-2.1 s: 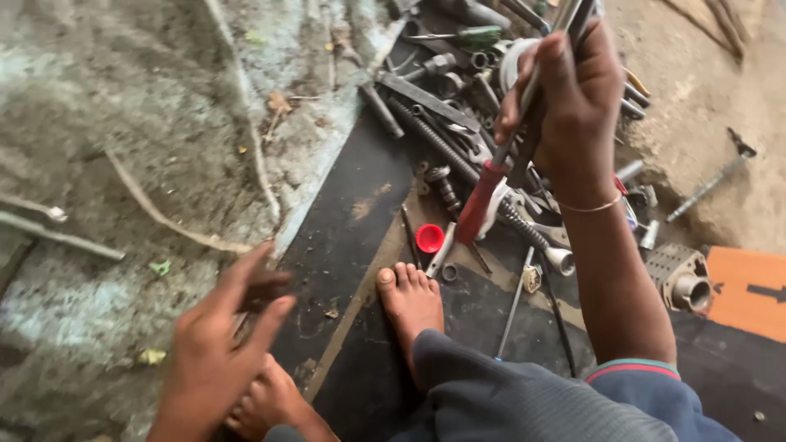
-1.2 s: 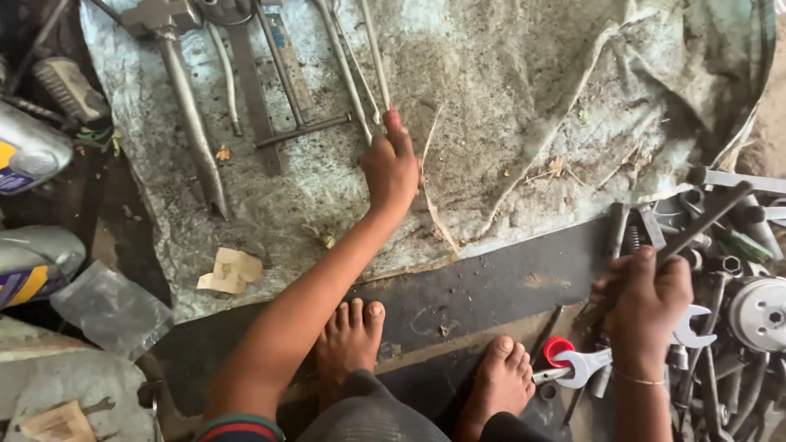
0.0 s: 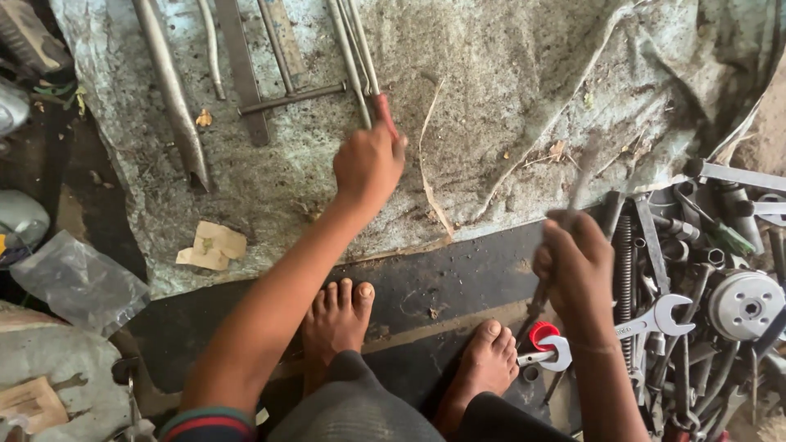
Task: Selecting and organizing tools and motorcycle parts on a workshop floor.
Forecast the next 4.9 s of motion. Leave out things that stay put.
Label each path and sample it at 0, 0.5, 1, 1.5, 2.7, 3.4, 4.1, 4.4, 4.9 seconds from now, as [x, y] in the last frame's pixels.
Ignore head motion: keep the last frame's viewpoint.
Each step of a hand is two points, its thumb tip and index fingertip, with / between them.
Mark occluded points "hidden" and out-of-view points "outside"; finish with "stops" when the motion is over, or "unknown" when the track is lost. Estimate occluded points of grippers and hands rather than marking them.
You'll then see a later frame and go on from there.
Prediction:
long red-handled screwdriver: [371, 74] [353, 69] stops
dark rusty metal rod: [562, 227] [363, 43] stops
large silver open-end spanner: [614, 334] [614, 334] [614, 334] [614, 334] [309, 213] [404, 62] [384, 37] [381, 33] [407, 35]
left hand: [398, 128]/[387, 136] [365, 191]/[341, 178] [385, 155]/[374, 137] [412, 141]/[394, 124] [322, 224]/[324, 229] [422, 74]/[404, 67] [420, 79]/[405, 64] [417, 80]/[402, 59] [423, 69]/[434, 59]
right hand: [549, 226]/[548, 217] [403, 95]/[398, 60] [486, 188]/[492, 170] [667, 404]/[669, 393] [463, 319]/[468, 284] [476, 326]/[481, 298] [480, 325]/[483, 299] [477, 327]/[481, 301] [474, 326]/[477, 301]

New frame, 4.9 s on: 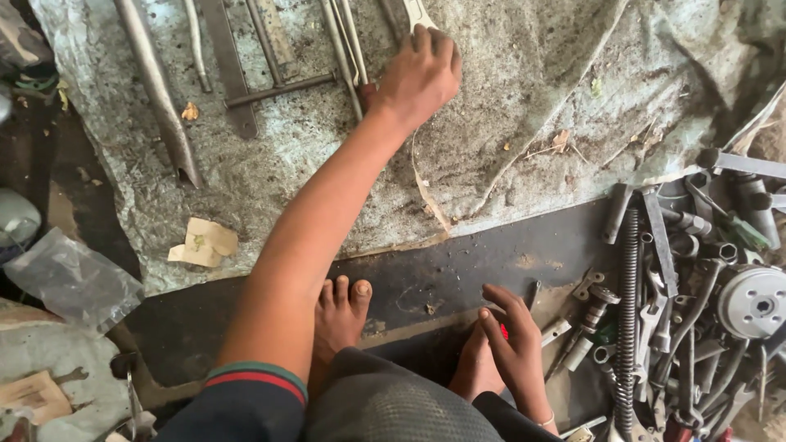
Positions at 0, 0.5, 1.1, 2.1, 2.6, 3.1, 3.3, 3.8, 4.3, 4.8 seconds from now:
large silver open-end spanner: [415, 12] [433, 23] outside stops
long coil spring: [628, 313] [628, 313] [628, 313] [649, 298] [471, 74] [416, 22] [435, 52] stops
short metal shaft with flanged head: [594, 311] [594, 311] [594, 311] [594, 311] [594, 311] [594, 311] [594, 311] [594, 311] [592, 295] [560, 233]
left hand: [431, 48]/[442, 37] [424, 57]/[453, 37] [430, 69]/[438, 56] [450, 189]/[475, 144] [393, 182]/[392, 127] [391, 186]/[386, 122] [395, 191]/[394, 129] [428, 197]/[439, 143] [432, 205]/[444, 150] [407, 205]/[410, 147]
right hand: [483, 313]/[486, 288] [485, 312]/[489, 288] [490, 310]/[494, 287] [645, 366]/[671, 370] [512, 170]/[513, 172] [415, 70]/[431, 36] [431, 85]/[437, 39] [665, 347]/[692, 345] [593, 302]/[617, 299] [569, 242]/[565, 220]

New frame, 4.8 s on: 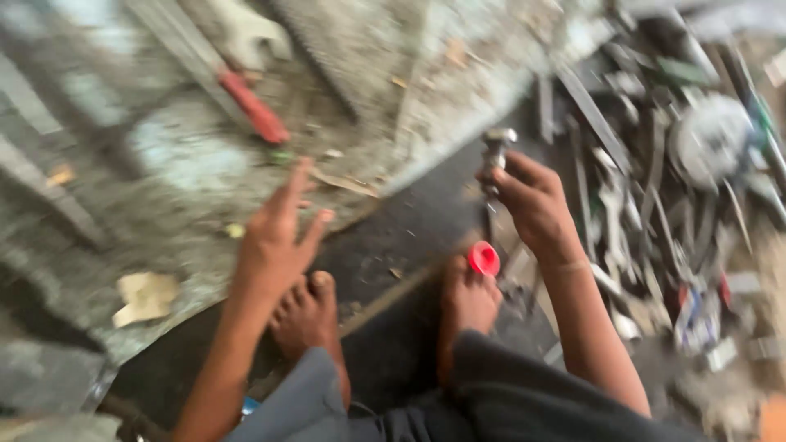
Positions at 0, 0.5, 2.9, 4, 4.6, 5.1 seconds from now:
short metal shaft with flanged head: [495, 166] outside hidden hidden hidden hidden
flat grey metal bar: [593, 119] [593, 119] [593, 119] [573, 84] [390, 53] outside
left hand: [327, 211]/[300, 156] [300, 215]/[257, 161] outside [371, 220]/[377, 162] [334, 230]/[308, 166] [319, 234]/[289, 178]
right hand: [498, 176]/[489, 156] outside [533, 198]/[538, 161] [589, 132]/[615, 101] [407, 90]/[420, 76] [302, 56]/outside

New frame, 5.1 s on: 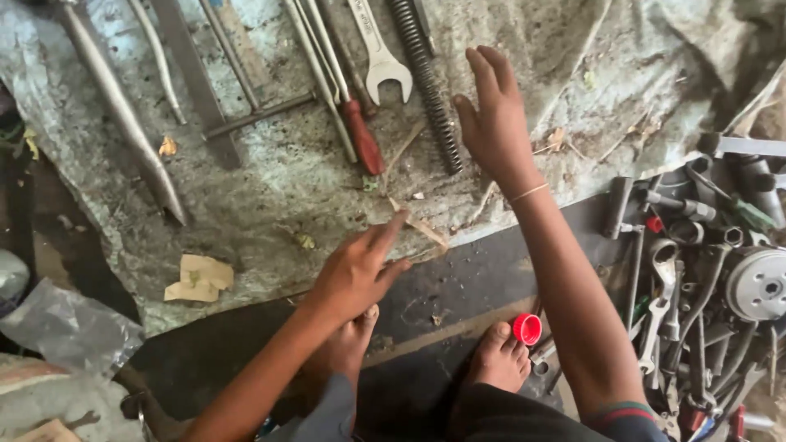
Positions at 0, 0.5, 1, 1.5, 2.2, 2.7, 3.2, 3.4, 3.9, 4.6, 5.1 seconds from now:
flat grey metal bar: [424, 25] [412, 20] outside [367, 142] [278, 218] [277, 216] [248, 219] [242, 215] [349, 162] [413, 87] [450, 43]
left hand: [407, 265]/[403, 206] [412, 276]/[408, 217] [407, 282]/[397, 225] [361, 240]/[378, 210] [294, 239]/[299, 208] [298, 233]/[293, 201] [254, 213]/[261, 205] [253, 213]/[257, 201] [358, 167]/[359, 147] [464, 34]/outside [435, 23]/outside
right hand: [456, 97]/[471, 46] [424, 39]/[408, 14] [459, 28]/[454, 11] [392, 201]/[383, 197] [405, 310]/[402, 282] [403, 335]/[398, 304] [404, 337]/[399, 306] [402, 334]/[399, 305] [423, 336]/[421, 306] [433, 340]/[430, 313] [440, 338]/[438, 315]

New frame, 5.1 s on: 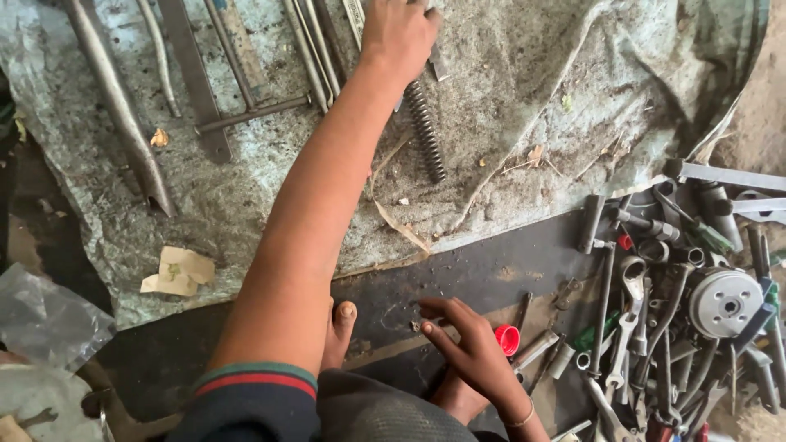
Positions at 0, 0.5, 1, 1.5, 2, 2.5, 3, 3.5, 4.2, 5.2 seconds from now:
flat grey metal bar: [434, 55] hidden hidden hidden hidden [402, 22] stops
smaller silver open-end spanner: [623, 350] [623, 350] [623, 350] [661, 347] [603, 288] [408, 193] [364, 65] [375, 55] [369, 52] [362, 30]
thin L-shaped socket wrench: [603, 309] [603, 309] [603, 309] [603, 309] [603, 309] [603, 309] [603, 309] [603, 309] [603, 309] [624, 334]
right hand: [424, 328]/[423, 306] [460, 340]/[459, 314] [689, 353]/[697, 350] [642, 366]/[669, 359] [598, 311]/[597, 307] [433, 219]/[417, 200] [423, 207]/[417, 189] [442, 270]/[436, 253] [505, 305]/[501, 285] [611, 401]/[619, 403]

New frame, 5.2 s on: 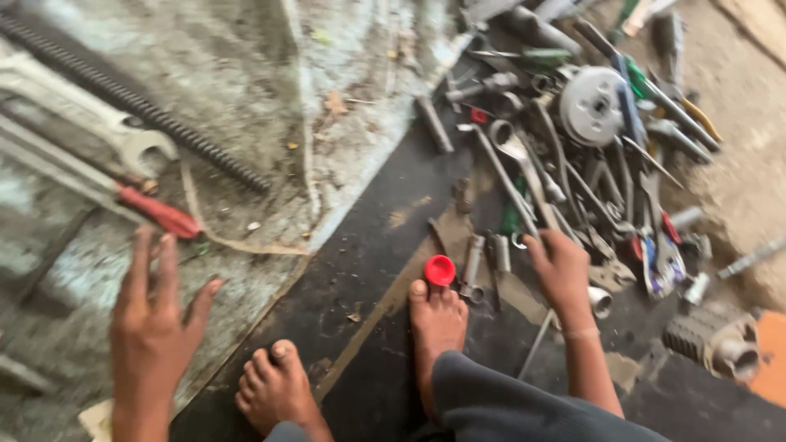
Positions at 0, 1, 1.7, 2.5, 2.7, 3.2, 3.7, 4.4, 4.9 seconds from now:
thin L-shaped socket wrench: [506, 182] [136, 81] [137, 61] [163, 77] stops
large ring spanner: [532, 182] [532, 182] [532, 182] [532, 182] [532, 182] [535, 185] [524, 186] [581, 192] [534, 39]
left hand: [216, 284]/[167, 240] [175, 336]/[103, 302] [194, 331]/[127, 295] [208, 305]/[152, 266] [234, 294]/[185, 247] [275, 303]/[237, 252] [244, 316]/[198, 271] [238, 326]/[190, 281] [234, 330]/[182, 287]
right hand: [531, 240]/[540, 237] [206, 142]/[210, 101] [209, 116]/[187, 91] [466, 166]/[466, 150] [584, 209]/[580, 200] [552, 215]/[566, 209] [533, 231]/[547, 227] [570, 238]/[580, 235] [505, 132]/[509, 114]

